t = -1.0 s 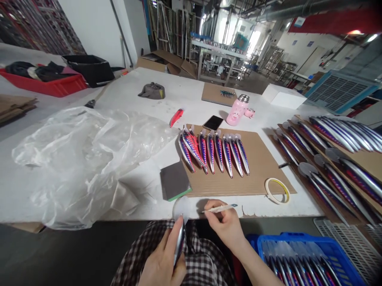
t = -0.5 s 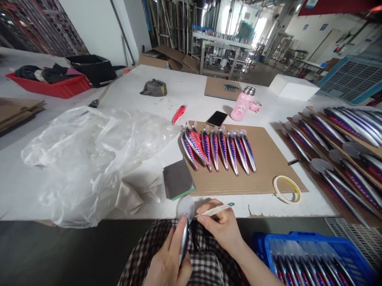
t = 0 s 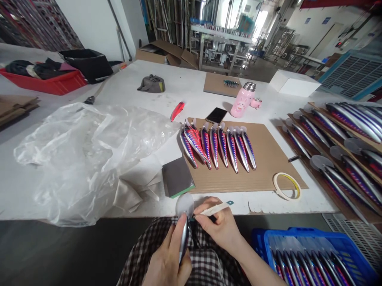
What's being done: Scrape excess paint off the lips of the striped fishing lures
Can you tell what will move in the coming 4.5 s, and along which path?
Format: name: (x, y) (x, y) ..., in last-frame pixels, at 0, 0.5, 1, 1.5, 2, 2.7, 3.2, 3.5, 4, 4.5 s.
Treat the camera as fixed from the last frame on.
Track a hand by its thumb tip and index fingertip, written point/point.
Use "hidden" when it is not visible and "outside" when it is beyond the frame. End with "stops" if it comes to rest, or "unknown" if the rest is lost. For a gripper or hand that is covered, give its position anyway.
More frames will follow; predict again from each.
white scraper knife with teal end: (214, 209) (215, 210) (216, 210) (217, 209) (215, 212) (216, 212) (221, 238) (222, 244) (219, 243) (222, 245)
right hand: (199, 215)/(194, 215) (199, 215)/(195, 216) (199, 212)/(195, 214) (200, 211)/(195, 213) (199, 214)/(195, 216) (198, 214)/(194, 216) (201, 224)/(196, 221) (198, 230)/(197, 234) (197, 228)/(196, 231) (198, 229)/(197, 234)

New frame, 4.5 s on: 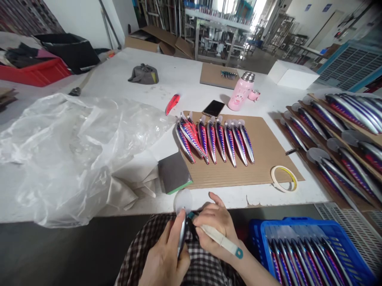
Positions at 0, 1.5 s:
silver-backed fishing lure with clear lip: (181, 230) (169, 232)
white scraper knife with teal end: (220, 239) (240, 191)
left hand: (176, 242)/(182, 212) (161, 250)/(167, 216)
right hand: (196, 224)/(195, 229) (148, 181)/(169, 156)

